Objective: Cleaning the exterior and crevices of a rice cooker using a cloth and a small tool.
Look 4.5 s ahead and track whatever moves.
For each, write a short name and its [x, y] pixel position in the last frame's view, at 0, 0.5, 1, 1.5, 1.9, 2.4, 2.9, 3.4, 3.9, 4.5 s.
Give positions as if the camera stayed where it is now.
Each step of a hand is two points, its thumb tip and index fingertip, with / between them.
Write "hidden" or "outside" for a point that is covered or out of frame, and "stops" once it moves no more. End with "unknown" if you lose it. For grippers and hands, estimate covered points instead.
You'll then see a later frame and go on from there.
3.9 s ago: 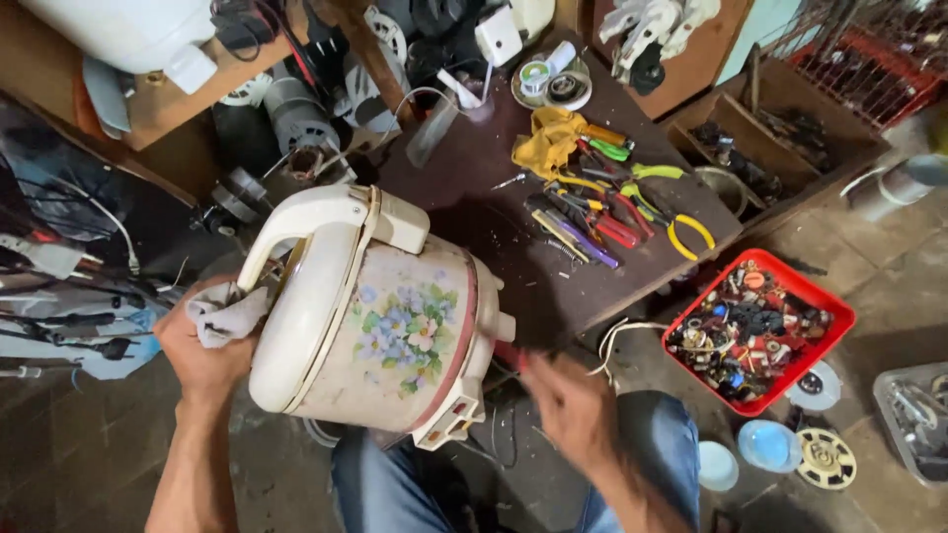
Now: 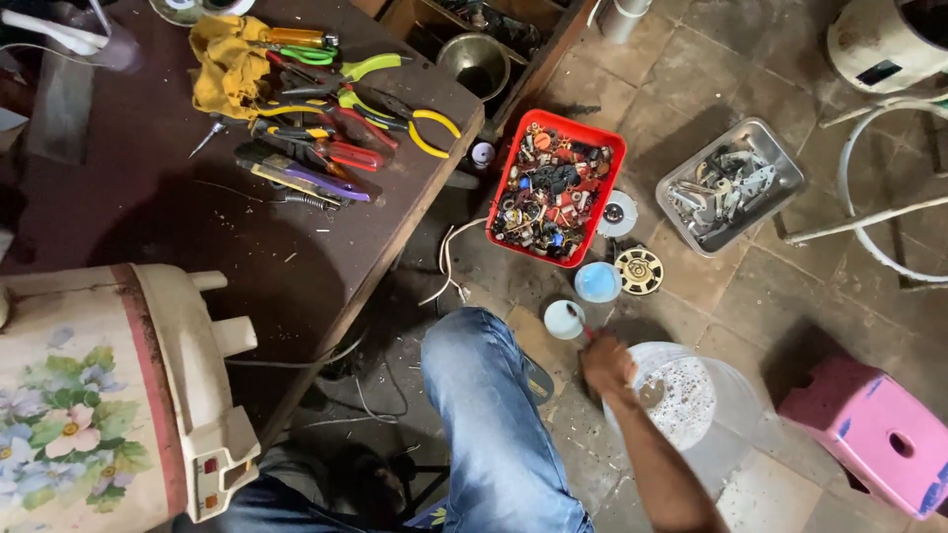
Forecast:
white floral rice cooker: hidden hidden outside outside outside outside outside [6, 418] outside [12, 456]
red toothbrush: [584, 327] [567, 337] [571, 286] [217, 422] [222, 409] [221, 379] [227, 381] [237, 455] [233, 423] [204, 378]
right hand: [592, 342]/[596, 339] [573, 362]/[575, 358] [579, 325]/[578, 300] [292, 438]/[252, 423] [285, 418]/[246, 401] [272, 414]/[242, 389] [276, 419]/[254, 396] [292, 473]/[262, 456] [263, 416]/[246, 407] [261, 392]/[232, 367]

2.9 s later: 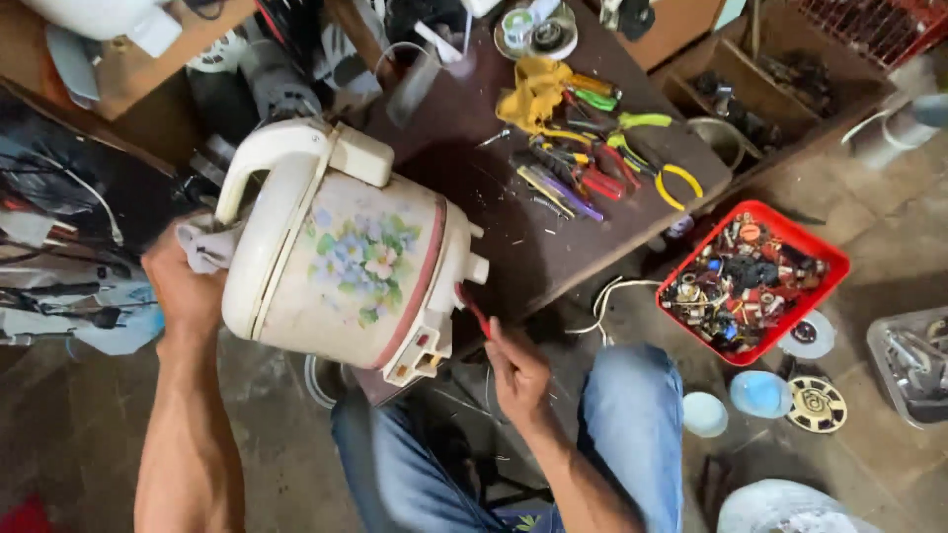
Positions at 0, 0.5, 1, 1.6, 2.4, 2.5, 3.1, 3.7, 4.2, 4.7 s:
white floral rice cooker: [348, 255] [352, 265] [350, 261] [349, 290] [331, 270] [331, 267] [335, 271] [311, 282] [296, 288] [288, 278]
red toothbrush: [476, 312] [470, 367] [466, 344] [484, 301] [488, 309] [483, 299] [493, 294] [473, 248] [468, 243] [476, 290]
gray cleaning cloth: [206, 246] [210, 244] [212, 247] [210, 268] [194, 268] [196, 272] [202, 276] [183, 277] [176, 286] hidden
left hand: [235, 247]/[218, 221] [235, 246]/[218, 218] [234, 250]/[220, 222] [222, 258]/[219, 236] [228, 262]/[212, 235] [232, 264]/[209, 239] [228, 274]/[213, 249] [229, 270]/[206, 250] [232, 274]/[209, 255] [234, 279]/[214, 261]
right hand: [492, 358]/[488, 333] [496, 403]/[487, 377] [484, 351]/[482, 337] [512, 331]/[506, 303] [512, 360]/[510, 326] [505, 352]/[505, 318] [503, 366]/[500, 324] [499, 293]/[493, 262] [492, 275]/[483, 259] [488, 328]/[481, 305]

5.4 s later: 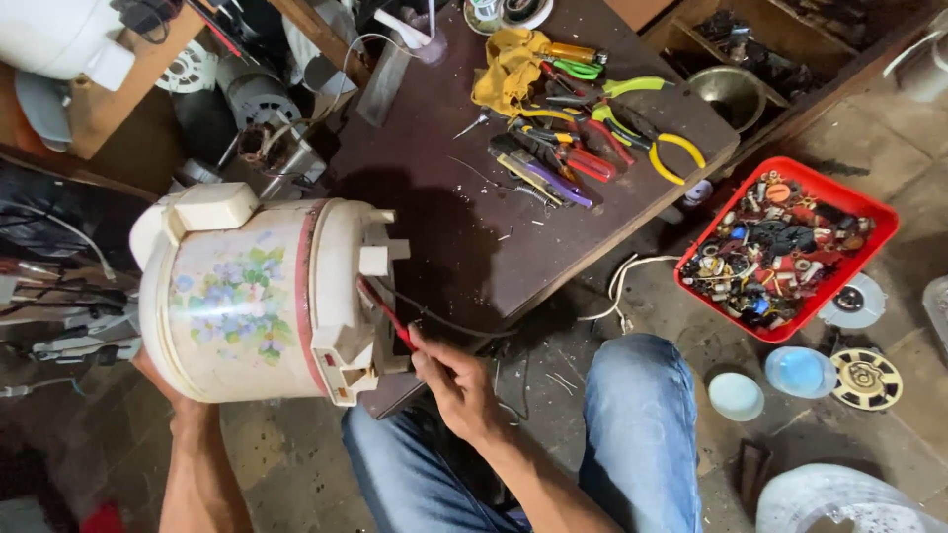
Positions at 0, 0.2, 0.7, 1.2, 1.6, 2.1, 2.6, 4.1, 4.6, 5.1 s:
white floral rice cooker: [261, 301] [269, 304] [270, 308] [280, 301] [308, 305] [315, 293] [332, 283] [328, 274] [329, 299] [272, 315]
red toothbrush: [391, 317] [404, 338] [420, 274] [422, 242] [415, 251] [426, 339] [462, 295] [741, 406] hidden hidden
gray cleaning cloth: hidden hidden hidden hidden hidden hidden hidden hidden [182, 335] [174, 304]
left hand: [212, 313]/[193, 298] [209, 311]/[189, 295] [198, 317]/[179, 302] [193, 316]/[172, 303] [199, 312]/[174, 293] [201, 301]/[171, 273] [211, 303]/[188, 279] [260, 293]/[225, 279] [201, 325]/[131, 303] [165, 312]/[87, 277]
right hand: [417, 369]/[409, 340] [429, 372]/[420, 348] [430, 292]/[421, 276] [451, 286]/[440, 261] [459, 294]/[437, 267] [475, 369]/[451, 339] [486, 336]/[467, 305] [734, 458]/[743, 455] [728, 370]/[745, 353] [621, 390]/[636, 361]

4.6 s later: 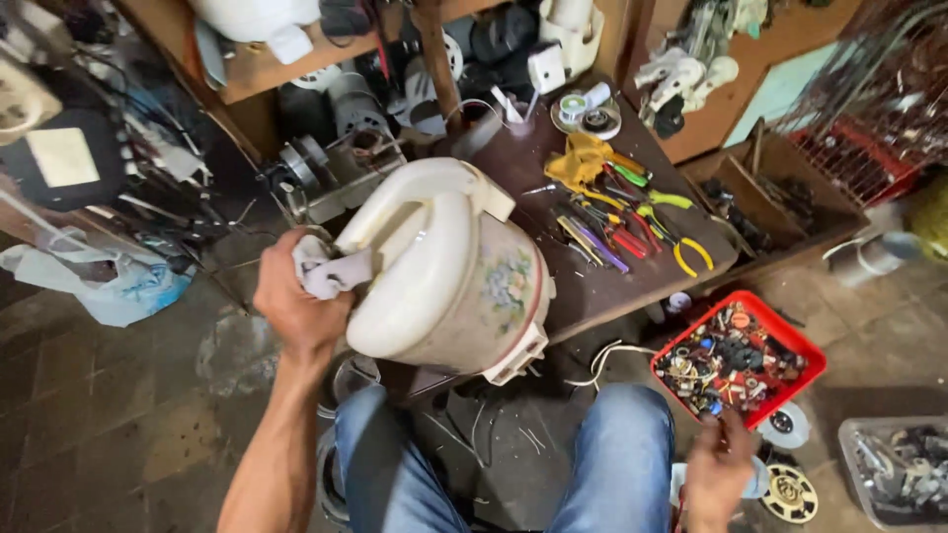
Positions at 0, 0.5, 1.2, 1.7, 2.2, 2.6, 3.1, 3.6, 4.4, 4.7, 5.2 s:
white floral rice cooker: [444, 274] [416, 270] [391, 276] [391, 276] [391, 276] [426, 271] stops
gray cleaning cloth: [329, 268] [355, 238] [435, 381] [574, 496] [568, 409] [541, 329] [534, 314] [531, 366] [534, 340] [509, 384] [498, 457]
left hand: [339, 266]/[311, 229] [336, 244]/[318, 197] [437, 413]/[381, 309] [521, 474]/[520, 481] [456, 376]/[438, 338] [428, 206]/[406, 208] [440, 213]/[407, 211] [431, 208]/[409, 208] [435, 209]/[407, 214] [412, 205]/[406, 218] [457, 225]/[415, 184]
right hand: [704, 428]/[718, 418] [633, 414]/[648, 393] [536, 452]/[537, 394] [622, 447]/[621, 424] [588, 395]/[598, 372] [536, 324]/[546, 312] [539, 310]/[539, 295] [528, 357]/[555, 344] [530, 348]/[542, 328] [505, 380]/[515, 356] [499, 468]/[512, 417]

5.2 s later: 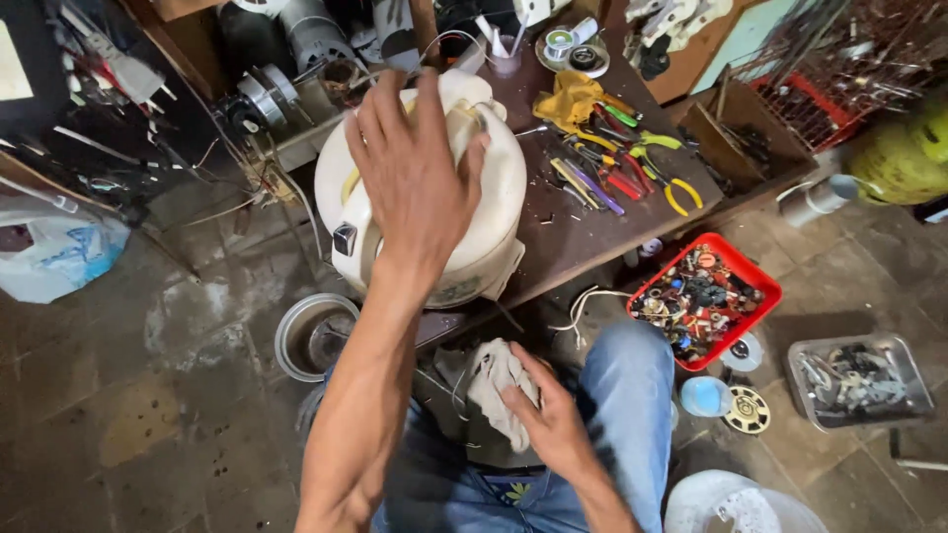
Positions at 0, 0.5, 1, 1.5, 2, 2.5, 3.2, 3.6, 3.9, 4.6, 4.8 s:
white floral rice cooker: [430, 192] [430, 192] [430, 192] [419, 198] [430, 201] [433, 196] [433, 194] [417, 210] [391, 216] [377, 221] [366, 222]
gray cleaning cloth: [501, 388] [551, 475] [562, 407] [483, 309] [512, 305] [505, 315] [500, 310] [508, 280] [496, 283] [493, 291] [482, 296]
left hand: [473, 140]/[432, 88] [540, 468]/[542, 448] [472, 396]/[476, 381] [442, 129]/[397, 100] [449, 132]/[419, 126] [446, 129]/[420, 97] [446, 129]/[424, 106] [381, 165]/[361, 118] [322, 192]/[310, 139] [310, 190]/[295, 143] [287, 197]/[278, 144]
right hand: [503, 398]/[512, 351] [574, 448]/[579, 448] [607, 386]/[582, 375] [464, 327]/[472, 310] [513, 304]/[531, 290] [520, 301]/[529, 293] [504, 310]/[519, 293] [527, 255]/[528, 252] [483, 272]/[501, 261] [493, 278]/[492, 272] [486, 294]/[490, 268]

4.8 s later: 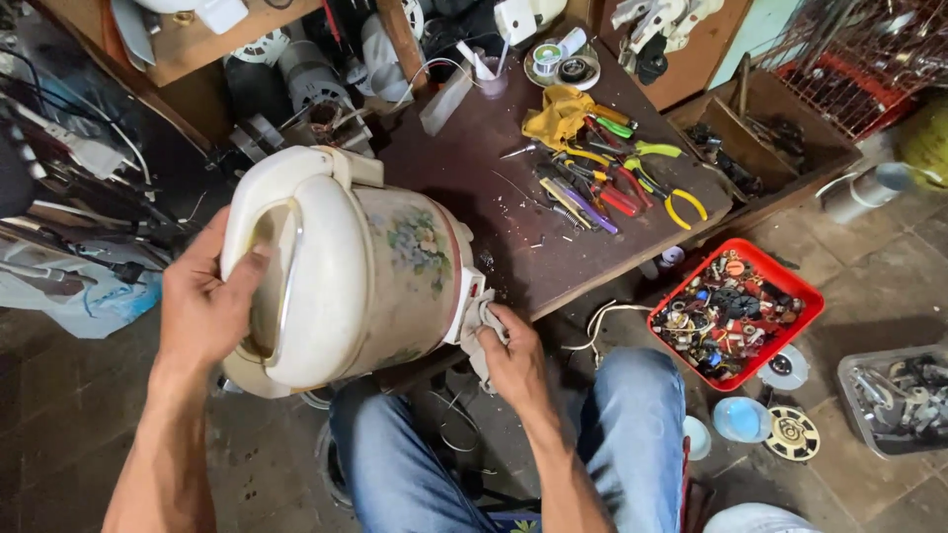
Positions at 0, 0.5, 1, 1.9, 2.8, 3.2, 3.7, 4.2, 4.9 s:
white floral rice cooker: [348, 271] [324, 266] [328, 264] [316, 261] [320, 263] [332, 264] [339, 270] stops
gray cleaning cloth: [480, 335] [470, 369] [461, 329] [502, 357] [516, 394] [537, 409] [561, 369] [536, 419] [481, 399]
left hand: [258, 258]/[248, 206] [216, 244]/[211, 201] [233, 237]/[217, 206] [208, 245]/[209, 222] [215, 245]/[216, 220] [243, 235]/[233, 219] [258, 238]/[248, 240] [262, 238]/[253, 239] [259, 224]/[250, 235]
right hand: [483, 333]/[489, 303] [481, 339]/[477, 323] [448, 318]/[465, 316] [528, 345]/[520, 317] [562, 348]/[540, 345] [567, 392]/[544, 376] [584, 379]/[601, 339] [540, 396]/[523, 376] [551, 330]/[540, 315]

